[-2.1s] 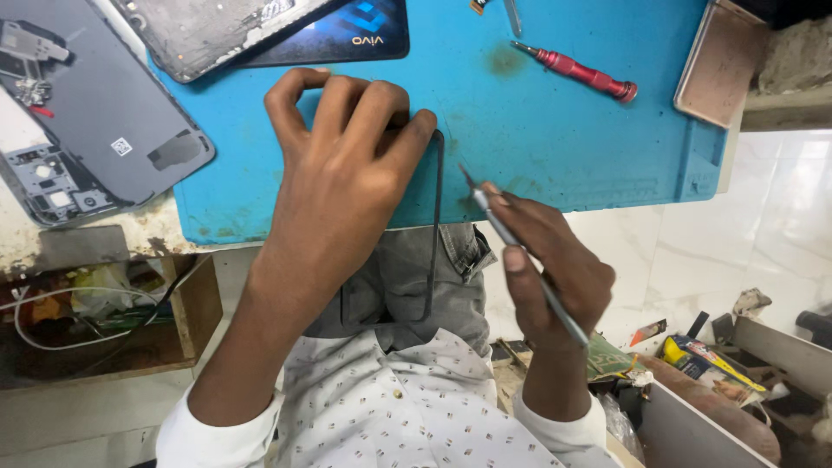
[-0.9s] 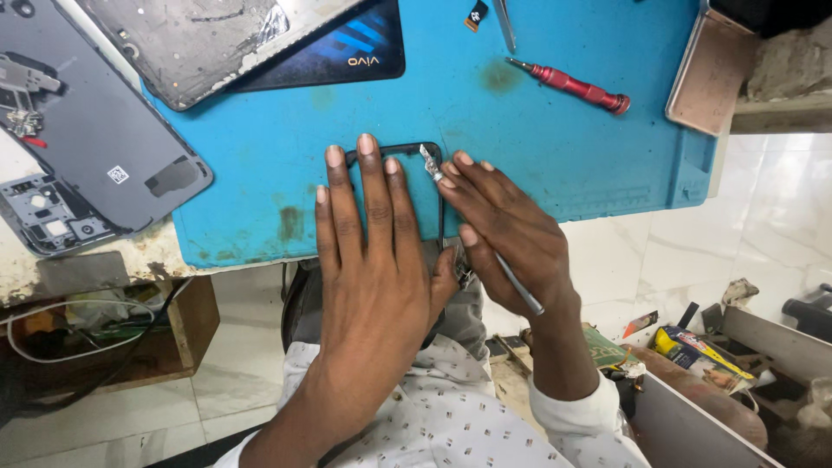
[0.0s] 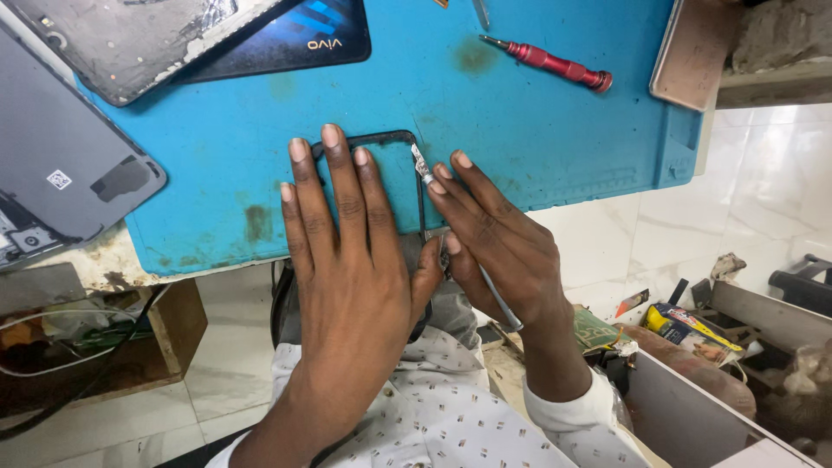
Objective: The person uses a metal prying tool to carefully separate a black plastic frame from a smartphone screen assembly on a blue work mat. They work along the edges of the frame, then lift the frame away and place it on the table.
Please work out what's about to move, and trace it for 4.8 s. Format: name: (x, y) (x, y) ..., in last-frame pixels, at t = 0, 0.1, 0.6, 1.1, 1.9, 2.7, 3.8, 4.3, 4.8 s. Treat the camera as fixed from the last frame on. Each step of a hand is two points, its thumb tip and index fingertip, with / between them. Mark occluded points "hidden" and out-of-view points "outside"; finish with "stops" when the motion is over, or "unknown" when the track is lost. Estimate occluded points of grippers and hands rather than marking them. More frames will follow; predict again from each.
black plastic phone frame: (369, 234) (370, 233) (372, 235) (362, 243) (350, 252) (338, 243) (332, 237) (378, 451) (441, 287)
silver metal prying knife: (467, 239) (465, 232) (492, 221) (491, 266) (487, 260) (485, 245) (631, 208) (598, 232) (572, 251)
left hand: (434, 237)/(356, 156) (435, 237)/(358, 156) (431, 240)/(364, 159) (404, 287)/(375, 165) (368, 253)/(380, 171) (408, 262)/(337, 171) (405, 243)/(324, 159) (478, 355)/(392, 274) (462, 344)/(441, 318)
right hand: (457, 218)/(442, 181) (454, 212)/(438, 174) (478, 219)/(458, 176) (479, 250)/(467, 226) (472, 241)/(458, 216) (467, 225)/(447, 194) (641, 189)/(561, 212) (562, 460)/(538, 447) (515, 296)/(569, 287)

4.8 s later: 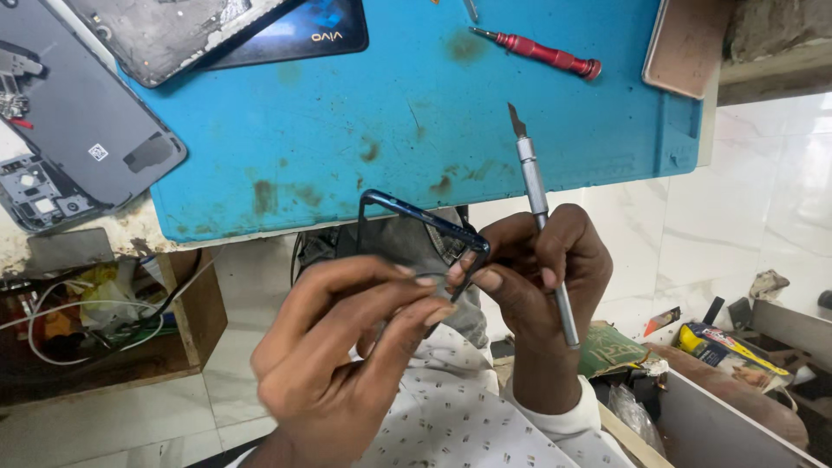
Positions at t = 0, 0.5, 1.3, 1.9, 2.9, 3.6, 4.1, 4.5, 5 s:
black plastic phone frame: (416, 254) (409, 243) (393, 258) (370, 183) (356, 180) (361, 177) (363, 171) (362, 169) (370, 176)
silver metal prying knife: (543, 225) (531, 237) (490, 167) (512, 180) (416, 165) (445, 187) (435, 193) (438, 185) (457, 217)
left hand: (430, 303)/(411, 277) (437, 271)/(442, 259) (334, 219)/(299, 160) (301, 134)/(269, 109) (306, 156)/(278, 131) (304, 118)/(282, 143) (319, 122)/(302, 112) (316, 120)/(302, 110) (333, 131)/(328, 83)
right hand: (488, 267)/(543, 262) (469, 272)/(527, 276) (456, 202)/(508, 193) (480, 150)/(471, 128) (355, 133)/(331, 110) (405, 158)/(395, 132) (419, 166)/(402, 125) (421, 161)/(401, 123) (439, 200)/(421, 174)

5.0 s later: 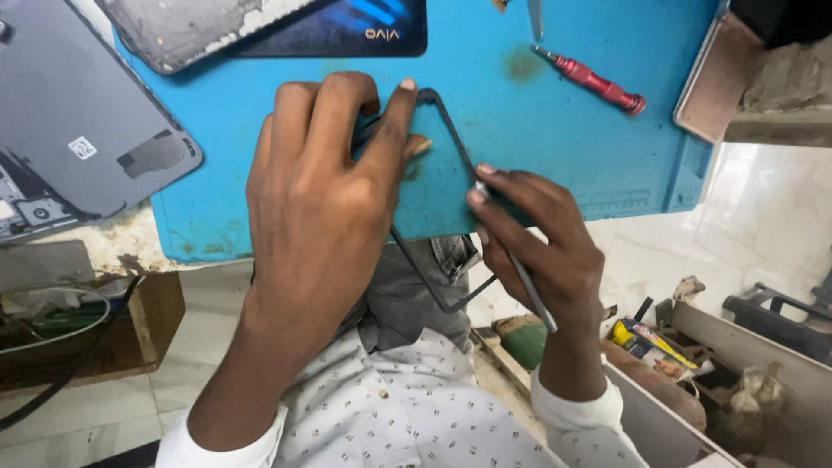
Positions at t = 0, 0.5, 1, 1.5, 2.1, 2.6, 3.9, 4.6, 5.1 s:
black plastic phone frame: (435, 202) (389, 179) (385, 182) (390, 182) (392, 187) (392, 182) (383, 195) (391, 248) (411, 209)
silver metal prying knife: (508, 244) (514, 264) (502, 242) (462, 195) (469, 197) (465, 150) (459, 148) (604, 239) (529, 242)
left hand: (395, 144)/(403, 92) (303, 132)/(326, 81) (306, 143)/(324, 75) (312, 136)/(322, 73) (318, 148)/(324, 91) (310, 145)/(319, 83) (309, 144)/(331, 85) (413, 200)/(423, 168) (447, 140)/(457, 81)
right hand: (484, 221)/(476, 196) (465, 272)/(467, 223) (469, 221)/(448, 186) (436, 186)/(402, 142) (434, 177)/(402, 137) (421, 150)/(393, 114) (411, 157)/(376, 123) (596, 209)/(578, 176) (492, 204)/(510, 177)

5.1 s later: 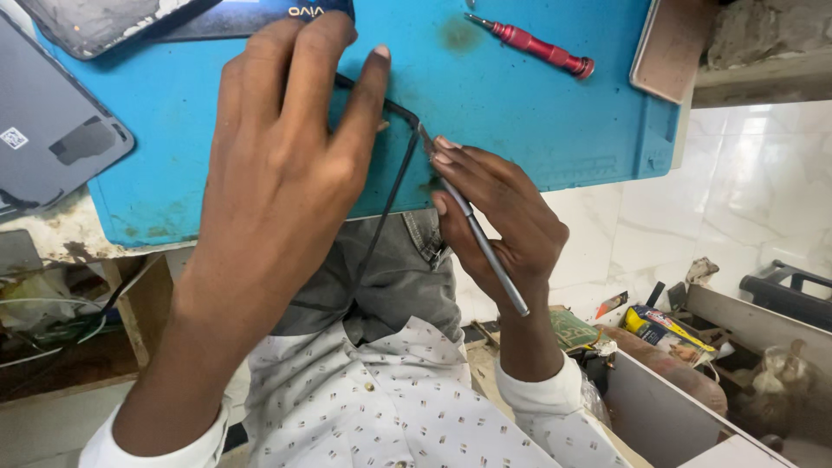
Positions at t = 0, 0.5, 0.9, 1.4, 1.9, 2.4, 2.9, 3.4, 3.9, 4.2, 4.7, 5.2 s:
black plastic phone frame: (338, 195) (307, 206) (305, 216) (305, 216) (305, 210) (301, 209) (299, 206) (300, 203) (295, 205) (298, 204) (291, 198) (290, 190)
silver metal prying knife: (473, 221) (457, 239) (439, 253) (464, 242) (465, 247) (455, 245) (453, 200) (453, 214) (457, 211) (452, 209) (425, 179) (422, 166)
left hand: (368, 121)/(363, 57) (372, 236)/(325, 136) (358, 203)/(347, 112) (355, 196)/(350, 115) (357, 191)/(352, 110) (349, 189)/(346, 108) (353, 187)/(346, 102) (322, 183)/(328, 97) (323, 177)/(323, 90) (330, 181)/(329, 93) (315, 178)/(296, 82) (320, 173)/(302, 89)
right hand: (435, 186)/(444, 155) (427, 197)/(419, 167) (424, 215)/(415, 189) (449, 210)/(436, 189) (453, 200)/(445, 176) (435, 200)/(434, 169) (420, 167)/(417, 138) (414, 182)/(403, 156) (408, 172)/(391, 150) (405, 167)/(390, 144) (385, 140)/(361, 113) (382, 145)/(360, 111)

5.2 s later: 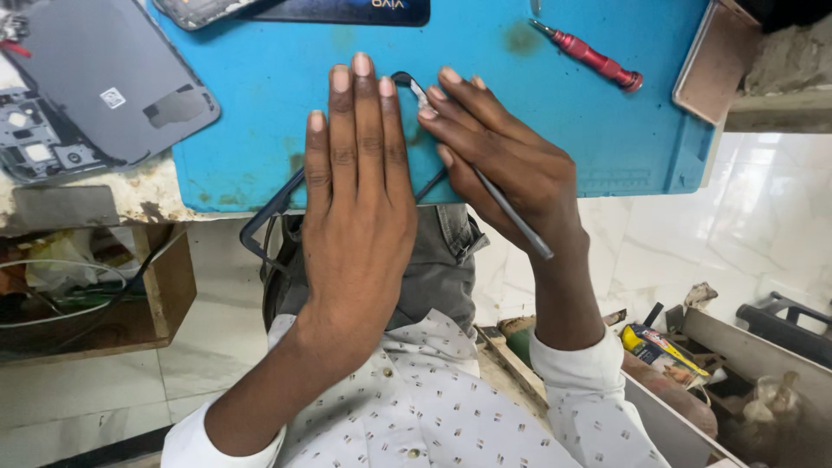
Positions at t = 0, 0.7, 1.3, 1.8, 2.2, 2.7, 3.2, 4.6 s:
black plastic phone frame: (348, 182) (350, 185) (384, 246) (349, 163) (346, 169) (353, 162) (385, 165) (372, 155)
silver metal prying knife: (480, 170) (604, 218) (618, 269) (525, 232) (511, 211) (531, 201) (547, 233) (518, 184)
left hand: (375, 168)/(376, 90) (417, 196)/(379, 92) (443, 252)/(492, 204) (452, 243)/(437, 138) (435, 223)/(433, 157) (413, 207)/(449, 163) (421, 235)/(334, 74) (405, 184)/(304, 61)
right hand: (443, 147)/(431, 115) (591, 202)/(547, 168) (649, 278)/(590, 237) (484, 202)/(502, 168) (477, 178)/(483, 147) (488, 176)/(492, 142) (508, 208)/(512, 187) (475, 183)/(469, 157)

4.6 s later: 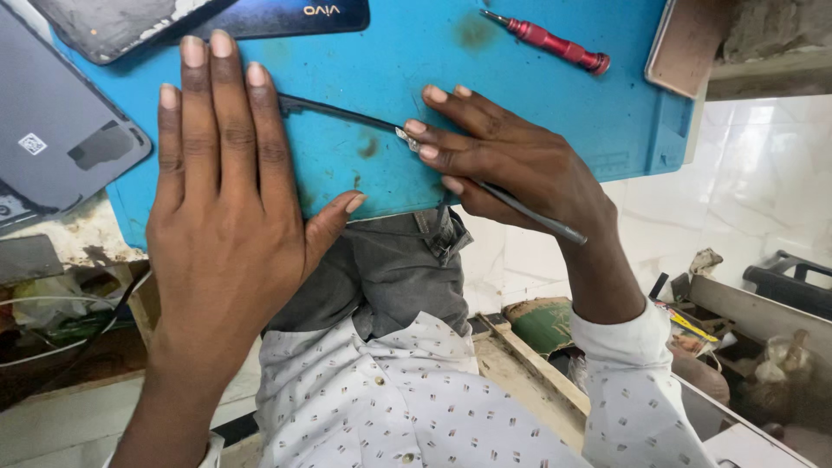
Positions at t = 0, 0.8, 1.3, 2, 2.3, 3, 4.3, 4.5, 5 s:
black plastic phone frame: (331, 169) (336, 175) (336, 178) (332, 177) (325, 174) (322, 165) (326, 196) (382, 446) (476, 307)
silver metal prying knife: (491, 186) (458, 179) (463, 183) (406, 167) (392, 158) (375, 137) (494, 219) (643, 421) (618, 295)
left hand: (369, 196)/(250, 76) (365, 190)/(259, 78) (358, 185)/(252, 73) (346, 180)/(222, 87) (312, 174)/(213, 108) (325, 184)/(208, 132) (219, 175)/(197, 164) (206, 282)/(174, 266) (389, 343)/(374, 325)
right hand: (448, 187)/(438, 161) (416, 176)/(397, 148) (407, 173)/(387, 144) (355, 161)/(329, 132) (345, 157)/(319, 127) (306, 137)/(273, 84) (438, 194)/(447, 186) (527, 365)/(566, 364) (559, 270)/(592, 276)

